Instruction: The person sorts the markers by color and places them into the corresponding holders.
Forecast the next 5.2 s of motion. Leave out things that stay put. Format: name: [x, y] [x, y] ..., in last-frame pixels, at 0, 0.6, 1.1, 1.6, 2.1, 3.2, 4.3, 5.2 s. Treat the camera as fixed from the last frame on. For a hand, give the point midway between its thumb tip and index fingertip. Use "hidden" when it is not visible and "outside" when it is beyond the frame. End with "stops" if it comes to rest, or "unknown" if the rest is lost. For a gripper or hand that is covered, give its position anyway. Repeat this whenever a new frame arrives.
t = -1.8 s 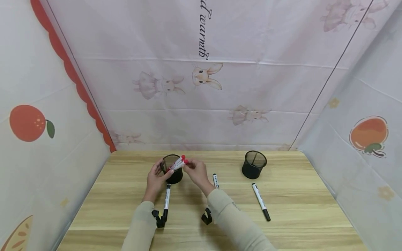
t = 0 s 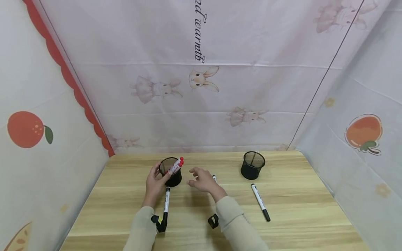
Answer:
left hand: [163, 166] [161, 173] [165, 181] [168, 187] [172, 190] [172, 191] [170, 190] [166, 191]
right hand: [185, 176] [195, 181] [202, 181] [210, 179] [220, 178] [240, 180] [256, 172] [255, 163]

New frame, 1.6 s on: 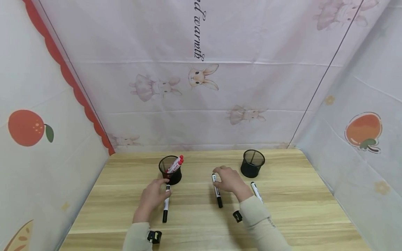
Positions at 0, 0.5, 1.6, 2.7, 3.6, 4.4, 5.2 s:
right hand: [210, 178] [219, 176] [240, 178] [256, 171] [255, 161] [253, 163] [251, 164]

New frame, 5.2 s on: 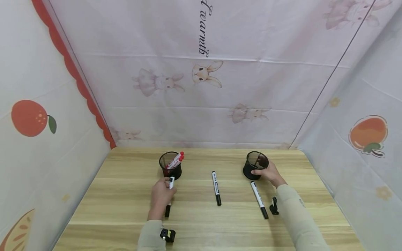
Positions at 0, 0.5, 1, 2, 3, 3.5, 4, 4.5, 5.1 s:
black-capped white marker: [170, 197] [181, 190] [189, 184] [205, 173] [225, 167] [236, 161] [246, 162] [249, 161] [253, 163]
left hand: [169, 183] [177, 179] [182, 176] [198, 172] [216, 166] [227, 160] [237, 162] [241, 158] [245, 160]

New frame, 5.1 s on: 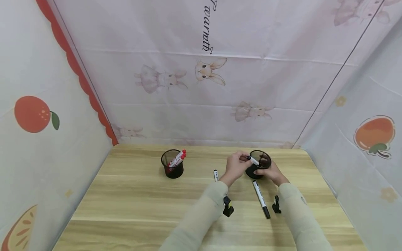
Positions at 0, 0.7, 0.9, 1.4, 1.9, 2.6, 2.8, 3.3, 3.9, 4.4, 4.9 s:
black-capped white marker: [261, 199] [261, 199] [261, 199] [261, 199] [261, 199] [261, 199] [261, 199] [261, 199] [260, 199] [252, 198] [249, 197]
left hand: [248, 159] [249, 161] [248, 161] [247, 168] [246, 179] [249, 189] [251, 192] [259, 196] [260, 199] [252, 198] [250, 196]

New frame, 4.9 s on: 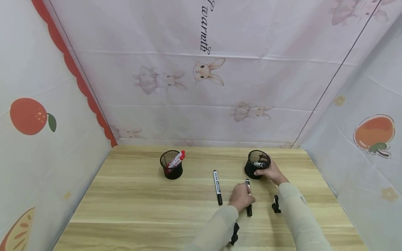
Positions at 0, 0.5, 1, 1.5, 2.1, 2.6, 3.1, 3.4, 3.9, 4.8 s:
black-capped white marker: [249, 197] [245, 193] [243, 189] [240, 180] [238, 165] [242, 160] [248, 158] [249, 160] [251, 161] [255, 163]
left hand: [249, 196] [244, 189] [240, 183] [237, 175] [233, 159] [237, 157] [241, 156] [242, 157] [244, 157] [247, 158]

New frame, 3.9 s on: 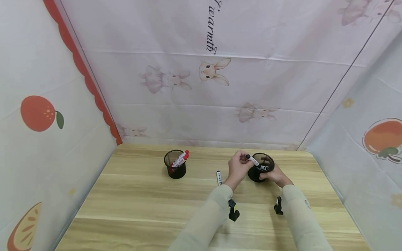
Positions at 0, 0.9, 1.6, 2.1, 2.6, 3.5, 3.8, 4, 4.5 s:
black-capped white marker: [256, 162] [260, 165] [264, 167] stops
left hand: [249, 159] [252, 160] [251, 159] [247, 166] [234, 169] [223, 178] [223, 182] [221, 182] [220, 180]

